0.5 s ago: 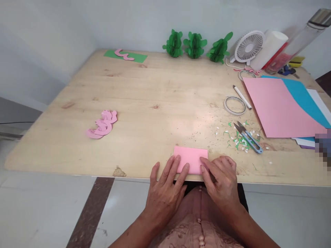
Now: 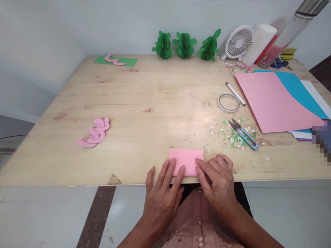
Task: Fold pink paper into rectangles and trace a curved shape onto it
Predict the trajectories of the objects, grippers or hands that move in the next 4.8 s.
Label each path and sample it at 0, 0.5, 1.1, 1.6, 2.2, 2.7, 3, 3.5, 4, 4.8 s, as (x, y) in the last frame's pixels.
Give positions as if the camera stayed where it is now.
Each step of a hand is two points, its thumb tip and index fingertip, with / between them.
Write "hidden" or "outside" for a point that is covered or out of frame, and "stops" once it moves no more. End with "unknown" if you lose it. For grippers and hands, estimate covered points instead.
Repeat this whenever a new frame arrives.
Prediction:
right hand: (199, 168)/(195, 163) (199, 167)/(195, 163) (199, 167)/(195, 163) (199, 167)/(195, 163) (192, 189)/(185, 179) (202, 188)/(191, 181) (215, 189)/(204, 182) (198, 191)/(192, 179) (202, 187)/(192, 179) (198, 187)/(191, 180)

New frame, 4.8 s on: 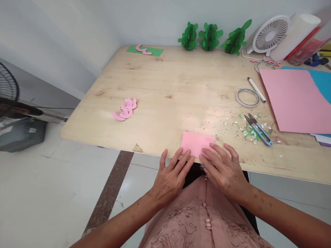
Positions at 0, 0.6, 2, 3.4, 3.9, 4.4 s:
folded pink paper sheet: (198, 145) (197, 144) (196, 145) (213, 140) (199, 121) (202, 127)
left hand: (182, 171)/(193, 159) (184, 172)/(191, 167) (178, 169)/(184, 164) (194, 145)/(198, 141) (190, 123)/(185, 124) (192, 123)/(189, 124)
right hand: (206, 167)/(200, 160) (206, 165)/(197, 159) (210, 170)/(203, 161) (225, 137)/(225, 139) (258, 130)/(259, 128) (268, 129)/(267, 131)

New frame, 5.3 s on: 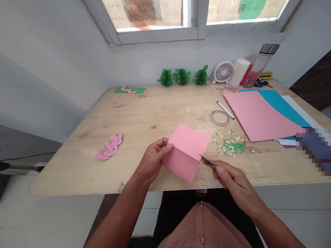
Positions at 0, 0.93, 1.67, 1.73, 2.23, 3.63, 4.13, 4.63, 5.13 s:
folded pink paper sheet: (186, 152) (179, 164) (197, 164) (198, 165) (205, 177) (203, 166) (204, 170) (195, 162) (187, 160)
blue thread snips: (211, 165) (222, 167) (226, 161) (228, 161) (237, 168) (234, 161) (234, 163) (241, 158) (245, 159)
left hand: (175, 145)/(174, 146) (169, 174)/(175, 176) (171, 173)/(171, 157) (175, 172)/(172, 155) (198, 178)/(189, 147) (172, 170)/(167, 151) (186, 167)/(180, 150) (167, 162)/(170, 161) (150, 157)/(154, 155)
right hand: (215, 167)/(206, 173) (226, 161)/(216, 163) (213, 167)/(226, 177) (214, 168)/(227, 178) (224, 179)/(228, 184) (223, 168)/(231, 175) (224, 170)/(231, 177) (230, 165)/(232, 167) (233, 164)/(237, 169)

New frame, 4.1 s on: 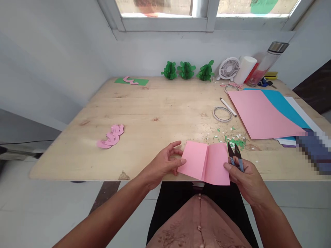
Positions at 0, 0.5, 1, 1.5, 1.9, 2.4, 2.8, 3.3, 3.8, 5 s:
folded pink paper sheet: (205, 163) (197, 155) (189, 152) (197, 153) (201, 154) (200, 153) (214, 156) (207, 164) (198, 156) (185, 155)
blue thread snips: (235, 158) (242, 154) (246, 155) (238, 158) (237, 163) (238, 163) (252, 157) (252, 161) (243, 165) (223, 205)
left hand: (188, 159)/(182, 143) (171, 153)/(172, 153) (154, 147)/(157, 146) (159, 144)/(156, 132) (206, 154)/(219, 142) (213, 154)/(220, 149) (214, 164)/(217, 171) (200, 211)/(209, 209) (189, 188)/(199, 174) (188, 174)/(187, 185)
right hand: (225, 164)/(231, 171) (231, 160)/(233, 162) (234, 159)/(238, 164) (226, 160)/(227, 163) (221, 164)/(223, 168) (222, 165)/(224, 171) (237, 154)/(237, 162) (237, 156)/(237, 161) (227, 161)/(226, 163) (223, 195)/(211, 210)

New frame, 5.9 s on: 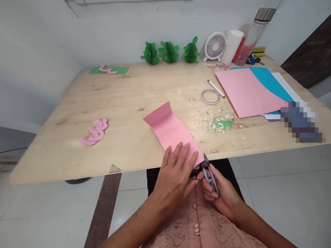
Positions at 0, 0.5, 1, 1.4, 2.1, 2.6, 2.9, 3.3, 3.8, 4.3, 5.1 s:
blue thread snips: (210, 176) (211, 176) (209, 178) (206, 179) (205, 175) (205, 174) (205, 172) (203, 171) (202, 176) (201, 175) (200, 169)
left hand: (195, 175)/(196, 155) (180, 169)/(190, 155) (193, 167)/(195, 149) (185, 167)/(192, 152) (184, 168)/(192, 152) (185, 168)/(192, 152) (183, 169)/(192, 154) (183, 174)/(193, 159) (184, 160)/(186, 140) (187, 152)/(184, 136) (188, 154)/(185, 136)
right hand: (209, 165)/(200, 178) (211, 166)/(201, 179) (209, 168)/(199, 180) (206, 168)/(196, 181) (206, 167)/(197, 181) (204, 165)/(198, 179) (204, 163)/(198, 178) (203, 164)/(197, 180) (200, 171)/(195, 183) (197, 167)/(196, 186) (196, 161)/(198, 181)

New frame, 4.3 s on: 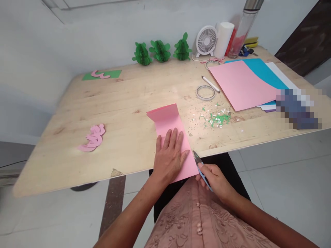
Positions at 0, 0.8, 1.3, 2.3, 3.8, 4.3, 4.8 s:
folded pink paper sheet: (173, 136) (173, 137) (179, 159) (179, 158) (178, 155) (180, 165) (181, 166)
blue thread snips: (202, 170) (200, 165) (201, 174) (197, 164) (199, 164) (202, 176) (202, 178)
left hand: (187, 150)/(182, 133) (187, 151)/(183, 134) (186, 156)/(183, 139) (187, 153)/(183, 137) (185, 150)/(182, 135) (185, 156)/(181, 139) (184, 156)/(181, 140)
right hand: (197, 163)/(198, 182) (195, 157)/(199, 177) (198, 169)/(204, 189) (194, 159)/(198, 174) (197, 156)/(198, 175) (199, 168)/(202, 188) (199, 170)/(204, 190)

